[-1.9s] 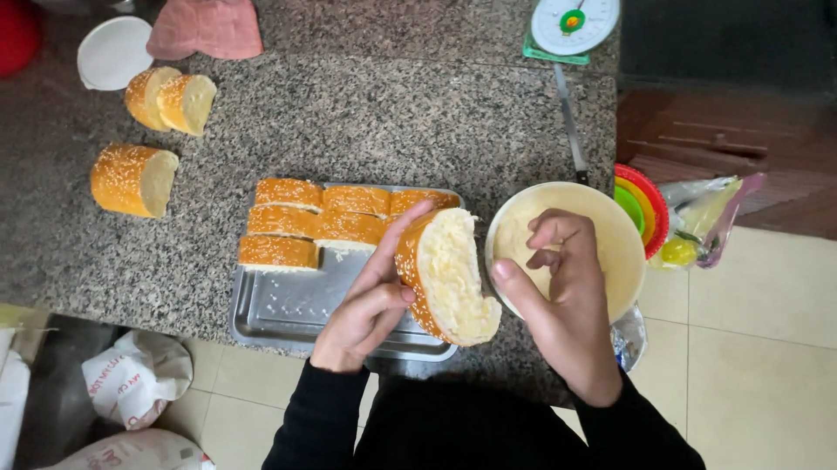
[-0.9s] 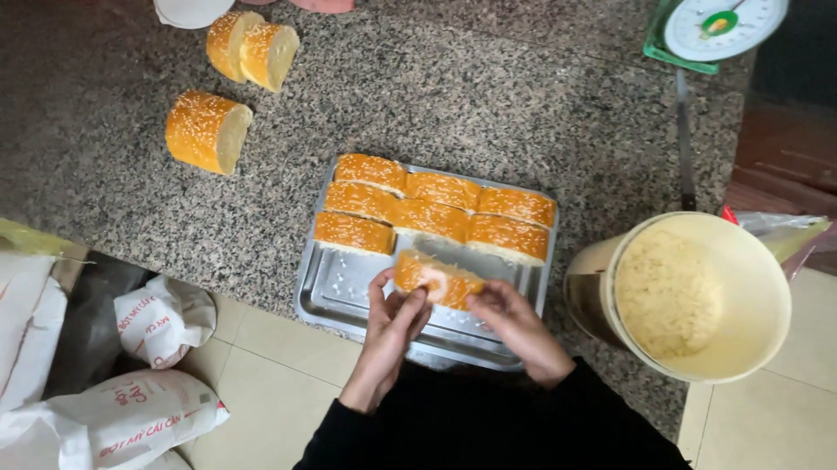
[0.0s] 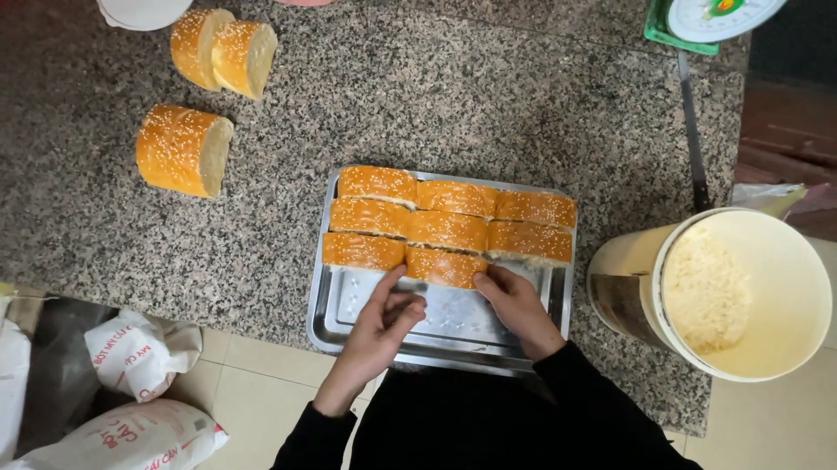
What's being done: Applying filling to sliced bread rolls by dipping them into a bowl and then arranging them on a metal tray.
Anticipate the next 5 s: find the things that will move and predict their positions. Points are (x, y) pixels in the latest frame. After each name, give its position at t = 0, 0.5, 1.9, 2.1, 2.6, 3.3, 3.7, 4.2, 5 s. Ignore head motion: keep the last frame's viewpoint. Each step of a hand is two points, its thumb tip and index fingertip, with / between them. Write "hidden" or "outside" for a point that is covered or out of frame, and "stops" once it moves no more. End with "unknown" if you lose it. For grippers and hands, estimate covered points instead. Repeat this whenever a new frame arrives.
sesame bread slice: (203, 155) (203, 155) (195, 144) (254, 206) (589, 332) outside (741, 283) (812, 282) (749, 265)
white tub of filling: (730, 294) (730, 294) (730, 294) (730, 294) (730, 294) (724, 294) outside outside outside
left hand: (421, 308)/(406, 267) (355, 296)/(351, 265) (186, 144)/(161, 170) (211, 212)/(196, 203) (584, 371)/(528, 272) outside (742, 313)/(657, 208) (800, 322)/(745, 201) (749, 320)/(771, 244)
right hand: (476, 275)/(474, 269) (479, 275)/(476, 262) (510, 263)/(502, 254) (489, 271)/(480, 257) (635, 400)/(636, 290) (770, 309)/(760, 326) outside (836, 294)/outside outside/(824, 306)

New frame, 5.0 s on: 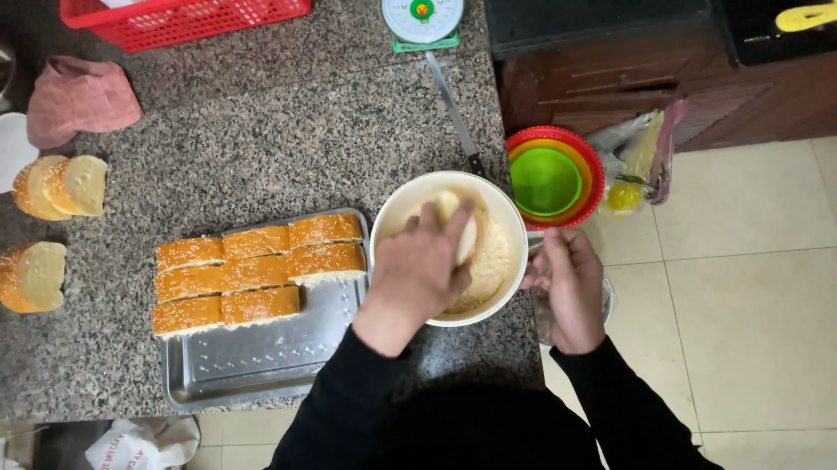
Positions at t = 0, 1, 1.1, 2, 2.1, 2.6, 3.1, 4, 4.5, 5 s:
sesame bread slice: (458, 228) (403, 240) (406, 244) (400, 266) (398, 265) (389, 264) (468, 250) (465, 233) (466, 235) (468, 228)
left hand: (467, 277)/(469, 205) (375, 265)/(371, 182) (371, 270)/(372, 181) (381, 298)/(384, 204) (376, 296)/(379, 205) (359, 298)/(363, 201) (409, 310)/(407, 239) (472, 278)/(478, 202) (473, 278)/(474, 214) (474, 271)/(472, 212)
right hand: (552, 226)/(542, 242) (500, 243)/(498, 215) (462, 267)/(456, 232) (433, 308)/(428, 299) (440, 304)/(438, 296) (448, 335)/(429, 297) (509, 281)/(496, 206) (568, 208)/(568, 193) (591, 208)/(586, 200) (574, 206)/(572, 199)

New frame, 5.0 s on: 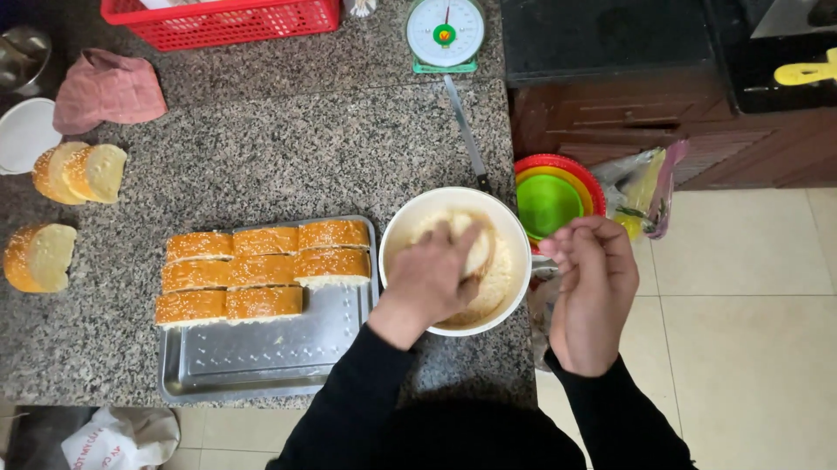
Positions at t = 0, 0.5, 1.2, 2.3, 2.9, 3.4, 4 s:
sesame bread slice: (473, 244) (420, 254) (424, 278) (421, 280) (422, 288) (395, 286) (364, 293)
left hand: (477, 286)/(479, 229) (393, 271)/(400, 194) (390, 292)/(408, 211) (386, 298)/(401, 214) (386, 306)/(402, 219) (360, 316)/(372, 226) (318, 332)/(323, 243)
right hand: (578, 229)/(576, 223) (495, 255)/(494, 228) (475, 262)/(467, 252) (445, 299)/(442, 297) (461, 267)/(482, 244) (431, 325)/(446, 281) (460, 314)/(462, 316)

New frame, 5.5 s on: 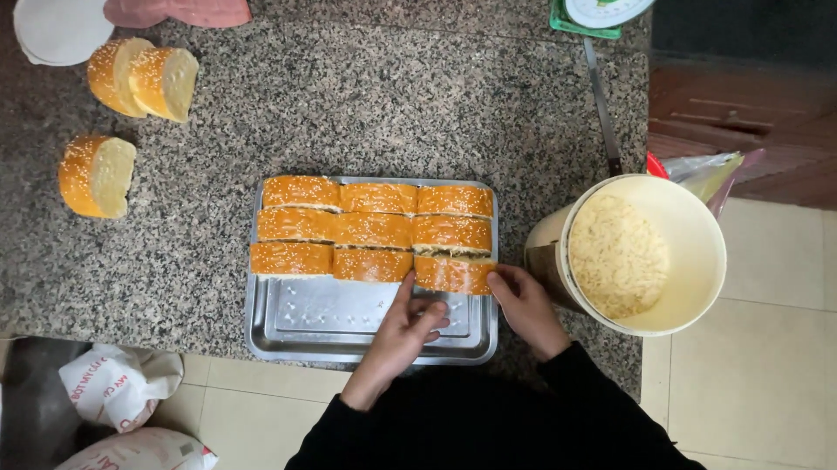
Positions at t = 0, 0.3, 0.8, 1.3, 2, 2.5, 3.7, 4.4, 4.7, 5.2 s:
sesame bread slice: (97, 176) (97, 176) (97, 176) (97, 176) (73, 156) (265, 275) (661, 250) (656, 246) (683, 242) (644, 267)
left hand: (443, 305)/(412, 275) (442, 310)/(413, 269) (339, 289)/(340, 259) (88, 214)/(111, 231) (70, 155)/(49, 192) (206, 281)/(195, 232) (657, 300)/(687, 223) (658, 297)/(676, 224) (686, 287)/(697, 194) (621, 297)/(632, 197)
right hand: (489, 273)/(494, 269) (488, 273)/(490, 264) (490, 278)/(503, 254) (438, 244)/(433, 233) (441, 246)/(431, 243) (373, 331)/(379, 246) (751, 271)/(751, 249) (753, 263)/(747, 244) (781, 265)/(778, 247) (703, 279)/(709, 257)

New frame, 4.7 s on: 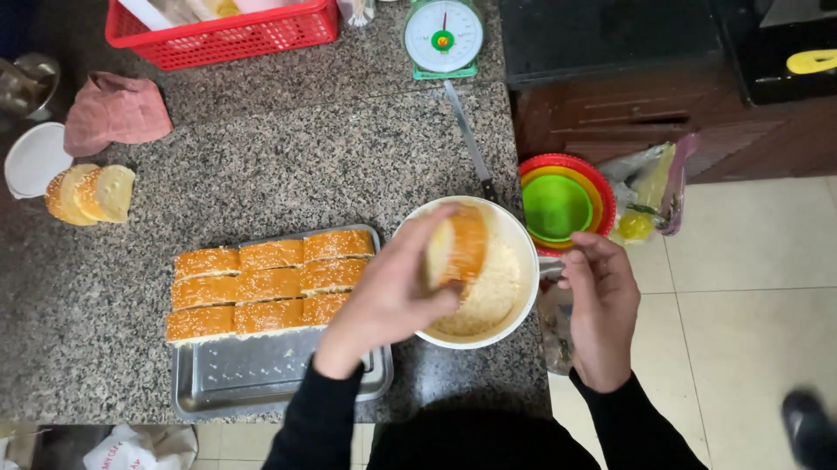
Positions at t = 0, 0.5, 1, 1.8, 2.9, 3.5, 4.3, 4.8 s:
sesame bread slice: (458, 251) (429, 280) (413, 281) (404, 285) (414, 272) (484, 288) (488, 263) (494, 257)
left hand: (462, 292)/(457, 206) (400, 312)/(409, 219) (380, 319)/(390, 224) (375, 319)/(388, 228) (391, 319)/(374, 228) (485, 372)/(454, 224) (488, 305)/(496, 237) (497, 303)/(501, 229)
right hand: (574, 255)/(576, 238) (463, 283)/(453, 262) (466, 305)/(465, 289) (434, 361)/(416, 312) (438, 347)/(471, 272) (512, 292)/(493, 238) (585, 243)/(580, 226) (573, 243)/(566, 228)

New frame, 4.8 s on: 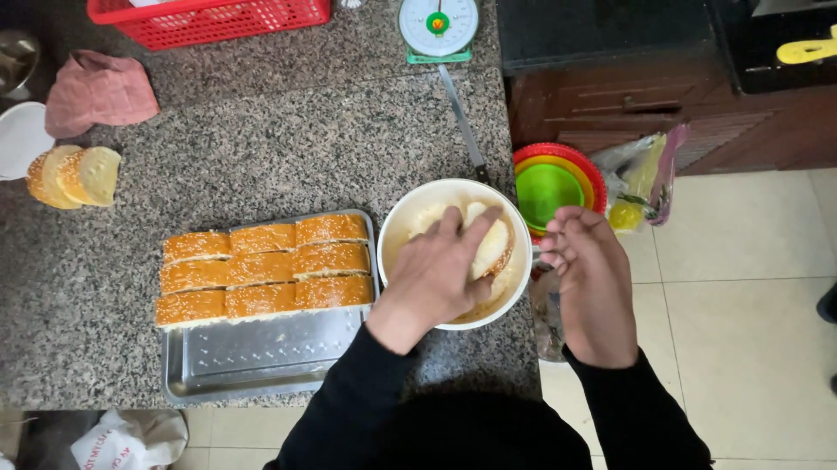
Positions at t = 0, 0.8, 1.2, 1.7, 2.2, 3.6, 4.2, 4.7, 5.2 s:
sesame bread slice: (488, 242) (421, 231) (414, 250) (402, 251) (402, 257) (423, 298) (394, 304) (216, 352) (186, 355)
left hand: (490, 286)/(495, 213) (411, 254)/(406, 166) (385, 274)/(392, 186) (376, 281)/(382, 191) (376, 288)/(381, 198) (401, 330)/(416, 228) (368, 336)/(370, 233) (203, 379)/(172, 345) (146, 372)/(155, 359)
right hand: (566, 226)/(560, 211) (539, 228)/(528, 212) (451, 278)/(439, 254) (466, 291)/(462, 263) (495, 272)/(489, 263) (445, 276)/(441, 270) (473, 293)/(458, 256) (282, 369)/(283, 339) (218, 346)/(229, 345)

